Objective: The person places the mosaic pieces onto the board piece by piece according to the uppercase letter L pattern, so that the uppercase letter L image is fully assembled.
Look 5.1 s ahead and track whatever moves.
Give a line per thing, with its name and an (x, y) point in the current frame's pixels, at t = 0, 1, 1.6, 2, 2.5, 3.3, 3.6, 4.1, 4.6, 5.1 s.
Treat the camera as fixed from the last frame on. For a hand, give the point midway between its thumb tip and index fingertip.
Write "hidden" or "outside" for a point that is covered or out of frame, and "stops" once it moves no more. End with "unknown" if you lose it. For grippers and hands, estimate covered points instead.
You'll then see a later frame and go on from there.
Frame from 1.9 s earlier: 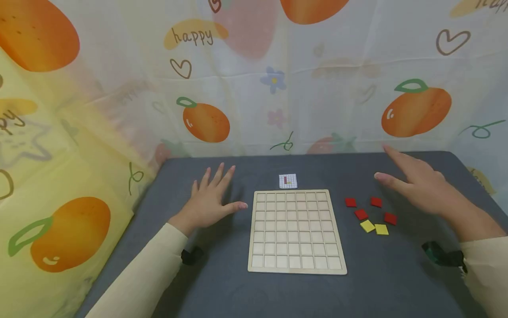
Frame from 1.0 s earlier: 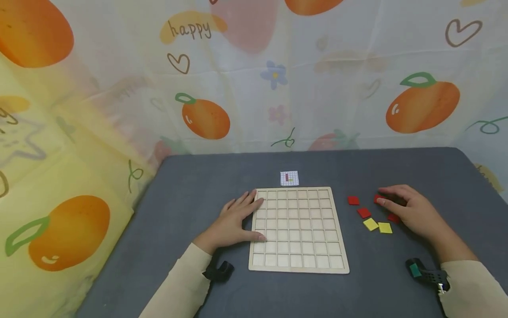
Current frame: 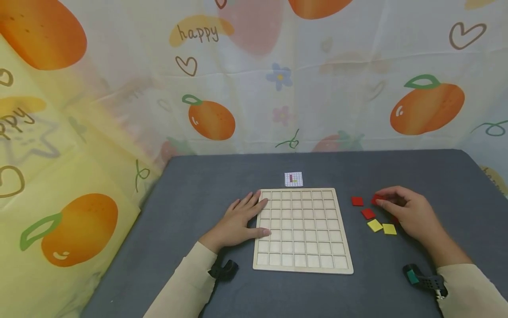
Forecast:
red square tile: (379, 200) (305, 199) (291, 198) (287, 203) stops
right hand: (369, 199) (300, 199) (286, 196) (283, 200) (282, 202) (306, 174) (328, 169) (361, 166) (361, 176) (347, 196)

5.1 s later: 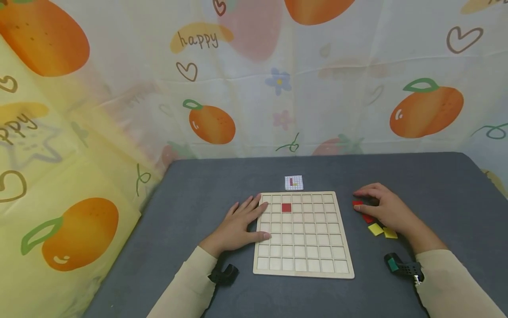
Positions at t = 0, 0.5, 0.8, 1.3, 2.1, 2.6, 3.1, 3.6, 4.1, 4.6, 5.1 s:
red square tile: (358, 204) (360, 202) (361, 201) (353, 195) (318, 206) (295, 210) (286, 216) stops
right hand: (347, 200) (348, 203) (349, 201) (342, 197) (313, 204) (292, 208) (283, 212) (283, 217) (278, 211) (294, 197) (332, 193)

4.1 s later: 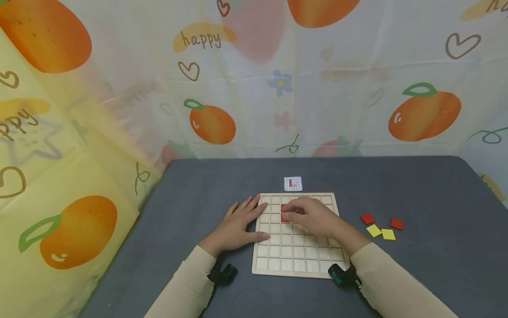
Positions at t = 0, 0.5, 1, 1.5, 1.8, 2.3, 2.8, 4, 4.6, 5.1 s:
red square tile: (397, 223) (397, 223) (397, 223) (397, 223) (397, 223) (397, 223) (397, 221) (370, 220) (338, 228) (308, 229)
right hand: (278, 212) (293, 198) (331, 194) (378, 188) (394, 191) (386, 210) (384, 221) (364, 218) (331, 224) (301, 227)

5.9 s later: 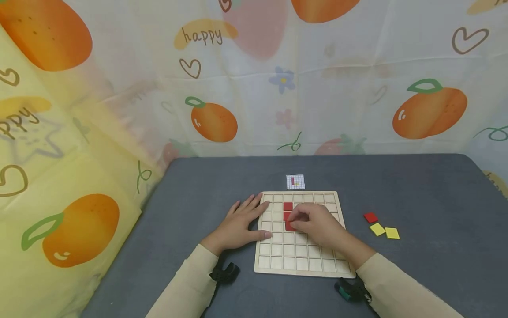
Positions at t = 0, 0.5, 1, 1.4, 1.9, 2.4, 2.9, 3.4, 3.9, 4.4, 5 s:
red square tile: (371, 217) (371, 217) (371, 217) (371, 217) (371, 217) (371, 217) (371, 217) (371, 217) (367, 217) (366, 214) (358, 206)
right hand: (285, 223) (283, 224) (282, 225) (284, 214) (306, 200) (342, 186) (369, 181) (363, 198) (357, 213) (356, 215) (347, 207)

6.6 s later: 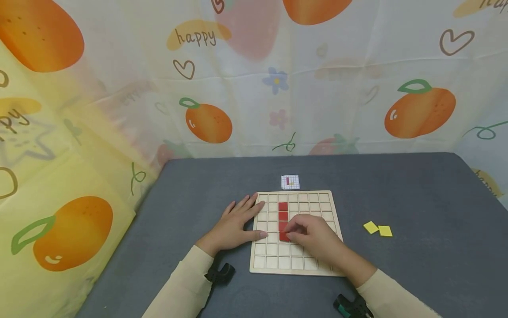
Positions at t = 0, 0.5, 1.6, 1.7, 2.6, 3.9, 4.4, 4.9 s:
yellow square tile: (371, 227) (371, 227) (371, 227) (371, 227) (371, 227) (371, 227) (365, 217) (347, 223)
right hand: (281, 234) (280, 236) (296, 202) (303, 198) (362, 190) (362, 226) (360, 216) (341, 220)

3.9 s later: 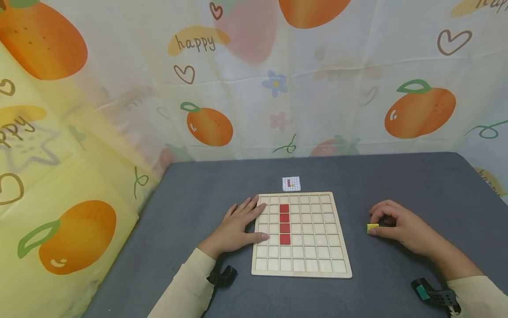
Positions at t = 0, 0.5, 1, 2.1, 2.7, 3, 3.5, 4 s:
yellow square tile: (372, 228) (367, 218) (348, 225) (304, 239) (297, 239) stops
right hand: (364, 227) (361, 217) (342, 222) (298, 237) (293, 238) (292, 237) (290, 241) (293, 227)

